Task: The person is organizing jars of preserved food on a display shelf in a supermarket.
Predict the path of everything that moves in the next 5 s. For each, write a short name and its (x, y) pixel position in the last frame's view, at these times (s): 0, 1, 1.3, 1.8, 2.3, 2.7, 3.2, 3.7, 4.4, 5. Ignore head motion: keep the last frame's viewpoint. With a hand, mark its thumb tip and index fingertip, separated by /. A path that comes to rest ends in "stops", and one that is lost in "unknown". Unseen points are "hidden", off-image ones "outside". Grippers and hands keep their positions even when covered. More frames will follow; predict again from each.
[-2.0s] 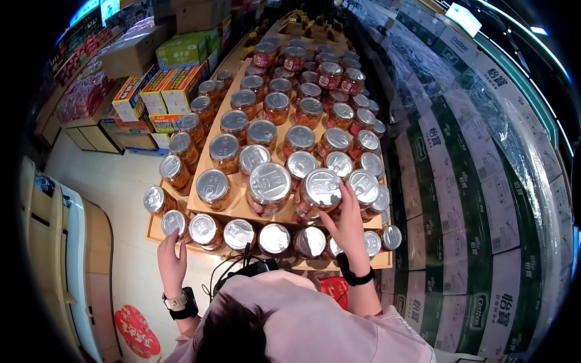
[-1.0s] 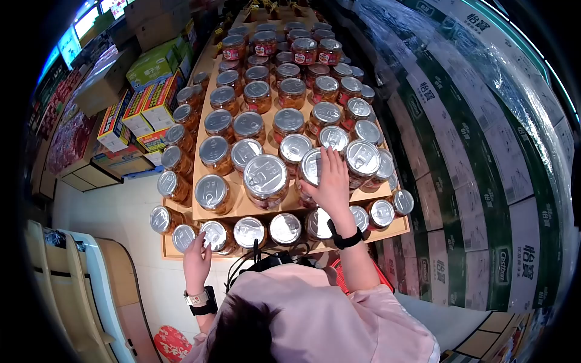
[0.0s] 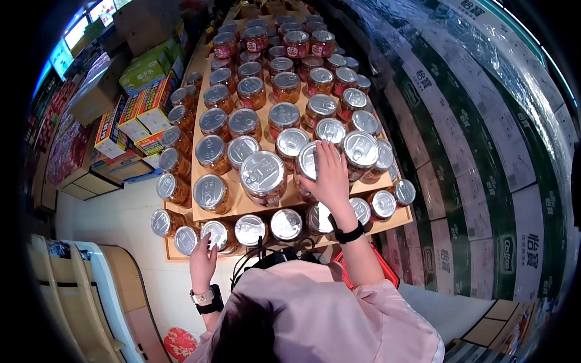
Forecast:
silver-lidded jar with pink label: (345, 80) (345, 80) (345, 80) (345, 80) (345, 80) (342, 81) (338, 81) (336, 79) (337, 82) (314, 83)
left hand: (215, 248)/(209, 235) (226, 237)/(224, 227) (241, 242)/(236, 234) (256, 251)/(246, 243) (258, 250)/(246, 243) (262, 245)/(248, 242) (263, 243)/(248, 239) (262, 241)/(249, 239) stops
right hand: (303, 176)/(322, 143) (303, 176)/(319, 144) (324, 188)/(333, 148) (386, 101)/(381, 96) (356, 79)/(361, 83) (347, 81)/(354, 79) (342, 81)/(348, 79) (331, 83)/(342, 63) (318, 81)/(326, 59) (311, 85)/(315, 66)

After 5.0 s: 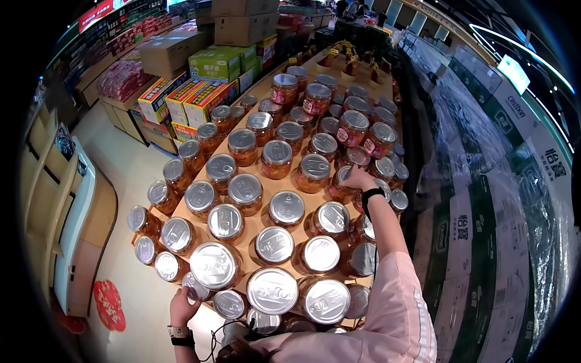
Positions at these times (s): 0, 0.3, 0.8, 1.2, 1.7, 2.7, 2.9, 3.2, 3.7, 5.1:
silver-lidded jar with pink label: (345, 183) (345, 181) (376, 194) stops
silver-lidded jar of orange preserves: (330, 221) (330, 221) (330, 221) (330, 221) (329, 218) (342, 213) stops
right hand: (338, 187)/(356, 165) (336, 186)/(351, 160) (300, 172)/(323, 160) (302, 169)/(331, 156) (320, 228)/(338, 195) (361, 233)/(379, 211) (365, 232)/(380, 210) (365, 232)/(380, 212) (361, 233)/(378, 215) (351, 273)/(382, 244)

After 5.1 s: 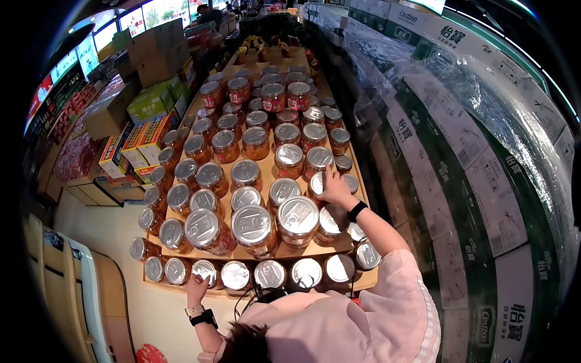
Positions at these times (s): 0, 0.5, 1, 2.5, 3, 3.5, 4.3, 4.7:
jar of orange preserves: (367, 256) (367, 256) (367, 256) (367, 256) (365, 281) (370, 281) (363, 252) (363, 253)
left hand: (209, 278)/(200, 280) (209, 278)/(199, 280) (207, 281)/(199, 279) (226, 279)/(225, 273) (235, 280)/(235, 273) (235, 288)/(233, 280) (228, 300)/(225, 293) (229, 302)/(225, 295)
right hand: (317, 198)/(329, 163) (324, 209)/(342, 184) (325, 219)/(348, 208) (369, 326)/(372, 330) (355, 293)/(382, 282) (385, 274)/(373, 284) (356, 258)/(373, 236) (354, 257)/(374, 239)

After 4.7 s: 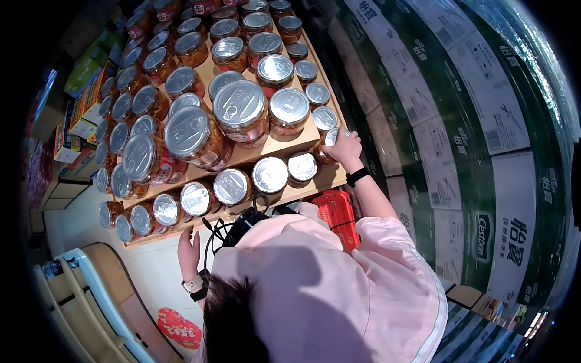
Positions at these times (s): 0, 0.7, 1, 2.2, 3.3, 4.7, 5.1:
small jar of orange preserves: (327, 241) (327, 241) (327, 241) (326, 234) (339, 230) (311, 161) (311, 161)
left hand: (196, 233)/(191, 227) (196, 226)/(193, 218) (199, 242)/(197, 232) (241, 264)/(245, 260) (250, 260)/(247, 253) (133, 231)/(130, 225) (144, 212)/(128, 199)
right hand: (322, 149)/(344, 126) (366, 228)/(384, 228) (324, 298)/(333, 301) (326, 232)/(328, 241) (338, 234)/(349, 228) (324, 165)/(325, 162) (310, 145)/(322, 132)

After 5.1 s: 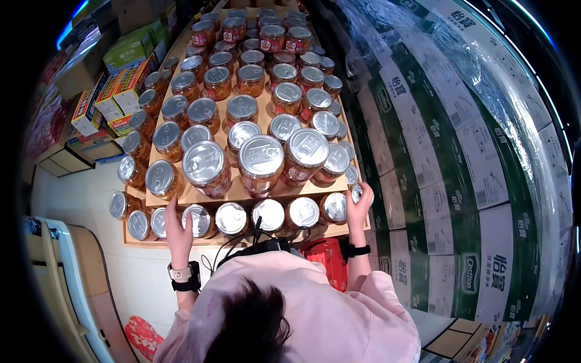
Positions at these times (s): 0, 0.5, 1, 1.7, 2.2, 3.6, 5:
silver-lidded jar of orange preserves: (242, 111) (242, 111) (242, 111) (242, 111) (243, 110) (249, 100) (249, 100)
left hand: (187, 214)/(174, 197) (217, 187)/(187, 162) (222, 177)/(181, 157) (175, 143)/(169, 121) (227, 124)/(245, 103) (202, 126)/(194, 100) (183, 115)/(166, 109)
right hand: (348, 193)/(359, 184) (302, 163)/(326, 141) (301, 165)/(325, 141) (304, 164)/(328, 141) (369, 229)/(398, 217) (352, 240)/(374, 221) (349, 248)/(372, 228)

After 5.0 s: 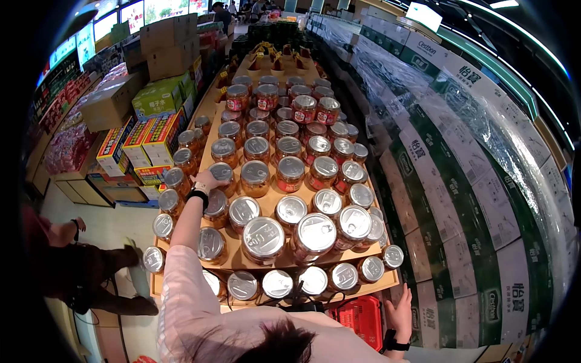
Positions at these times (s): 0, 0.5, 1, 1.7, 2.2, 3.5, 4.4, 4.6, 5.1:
left hand: (229, 184)/(210, 174) (258, 190)/(262, 160) (268, 186)/(279, 160) (289, 185)/(303, 164) (328, 182)/(328, 154) (326, 144)/(321, 99) (244, 298)/(224, 284) (237, 296)/(219, 280) (239, 299)/(228, 285)
right hand: (389, 303)/(408, 284) (394, 309)/(414, 291) (403, 320)/(424, 304) (404, 320)/(425, 305) (401, 311)/(420, 295) (373, 220)/(384, 204) (346, 204)/(363, 192) (351, 204)/(365, 194) (343, 203)/(335, 187)

